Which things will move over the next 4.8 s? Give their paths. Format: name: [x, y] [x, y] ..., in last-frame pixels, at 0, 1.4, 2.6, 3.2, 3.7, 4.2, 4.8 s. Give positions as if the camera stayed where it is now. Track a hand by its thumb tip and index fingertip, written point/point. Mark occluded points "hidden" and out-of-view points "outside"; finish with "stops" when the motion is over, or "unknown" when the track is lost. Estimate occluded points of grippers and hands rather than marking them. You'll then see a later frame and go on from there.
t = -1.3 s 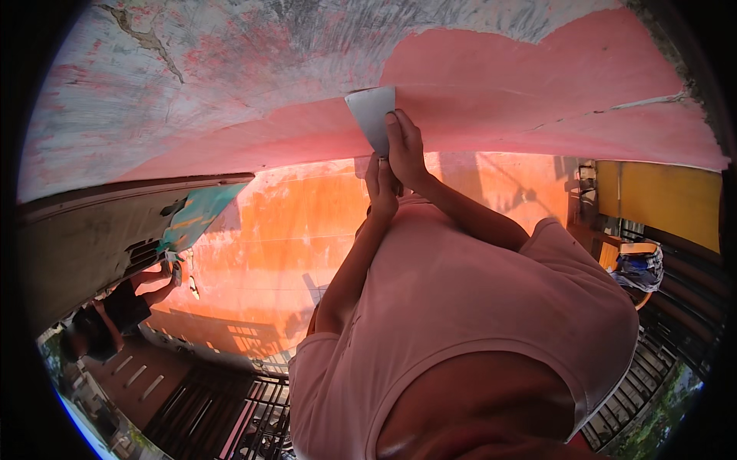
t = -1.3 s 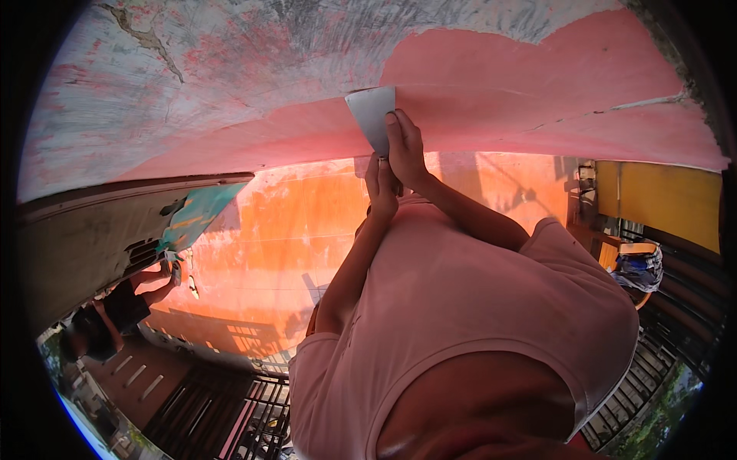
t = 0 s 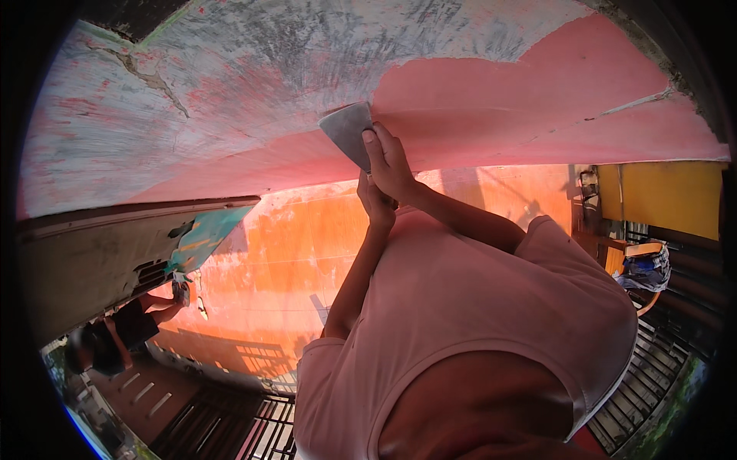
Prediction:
metal paint scraper with pale handle: [355, 140] [368, 153] [345, 138] [363, 154] [347, 135] [363, 150] [344, 130]
left hand: [371, 171]/[380, 159] [376, 186]/[396, 181] [383, 173]/[386, 162] [375, 190]/[389, 176] [371, 173]/[387, 163] [376, 186]/[388, 171] [362, 172]/[379, 157]
right hand: [365, 133]/[365, 144] [379, 142]/[378, 155] [352, 125]/[350, 125] [374, 143]/[374, 155] [360, 126]/[361, 138] [375, 141]/[376, 153] [355, 123]/[354, 133]

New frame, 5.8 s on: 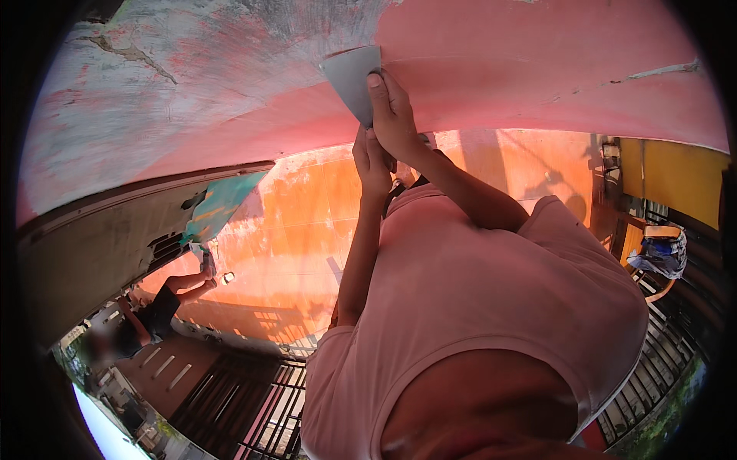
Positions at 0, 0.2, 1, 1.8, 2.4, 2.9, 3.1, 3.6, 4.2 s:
metal paint scraper with pale handle: [359, 94] [362, 96] [491, 194] [485, 176] [493, 185] [499, 192] [477, 169] [390, 105] [381, 95]
left hand: [369, 130]/[388, 122] [372, 136]/[390, 124] [390, 200]/[392, 197] [436, 249]/[438, 247] [437, 253]/[441, 248] [475, 230]/[473, 220] [472, 212]/[471, 196] [402, 149]/[406, 130] [375, 133]/[394, 116]
right hand: [375, 76]/[365, 89] [377, 79]/[364, 91] [493, 188]/[497, 191] [485, 165]/[482, 174] [514, 246]/[518, 253] [500, 182]/[496, 191] [483, 149]/[474, 157] [396, 88]/[396, 105] [384, 77]/[381, 92]

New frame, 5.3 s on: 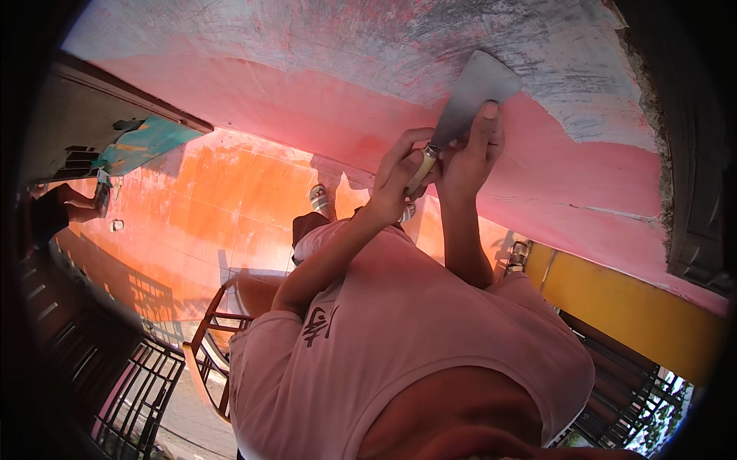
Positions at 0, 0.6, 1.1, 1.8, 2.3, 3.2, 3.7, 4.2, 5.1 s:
metal paint scraper with pale handle: [463, 110] [418, 162] [383, 150] [407, 119] [403, 128] [407, 121] [432, 107] [387, 129] [402, 122]
left hand: [419, 155]/[442, 139] [404, 205]/[408, 202] [366, 193]/[375, 191] [392, 167]/[401, 167] [388, 174]/[398, 173] [394, 169]/[403, 172] [406, 167]/[415, 167] [375, 175]/[384, 180] [388, 172]/[396, 180]
right hand: [495, 110]/[471, 128] [435, 152]/[421, 160] [397, 147]/[387, 153] [424, 117]/[411, 129] [426, 119]/[414, 133] [434, 116]/[419, 134] [457, 110]/[437, 128] [406, 124]/[398, 144] [430, 118]/[414, 131]

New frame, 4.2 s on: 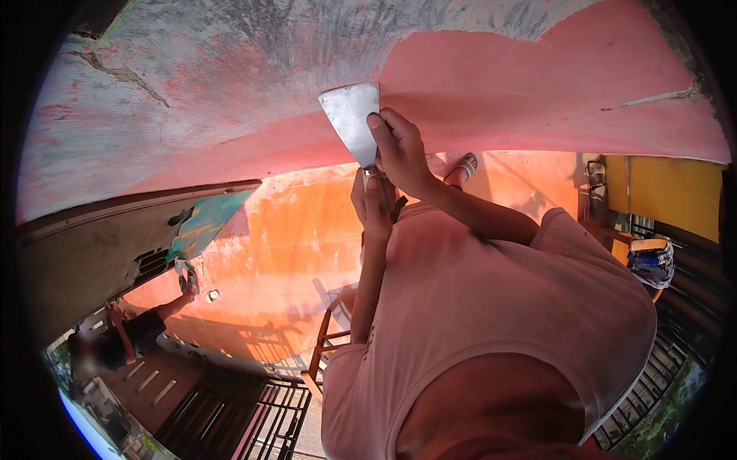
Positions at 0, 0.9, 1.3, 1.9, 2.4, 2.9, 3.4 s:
metal paint scraper with pale handle: [358, 133] [355, 126] [356, 139] [346, 114] [350, 161] [484, 245] [453, 206]
left hand: [370, 179]/[385, 178] [370, 176]/[388, 176] [370, 179]/[385, 179] [358, 165]/[373, 169] [374, 200]/[380, 187] [396, 261]/[398, 253] [424, 226]/[444, 201]
right hand: [370, 120]/[376, 141] [373, 108]/[372, 126] [370, 124]/[371, 140] [367, 102]/[364, 123] [361, 162]/[358, 177] [482, 241]/[479, 246] [464, 224]/[461, 200]

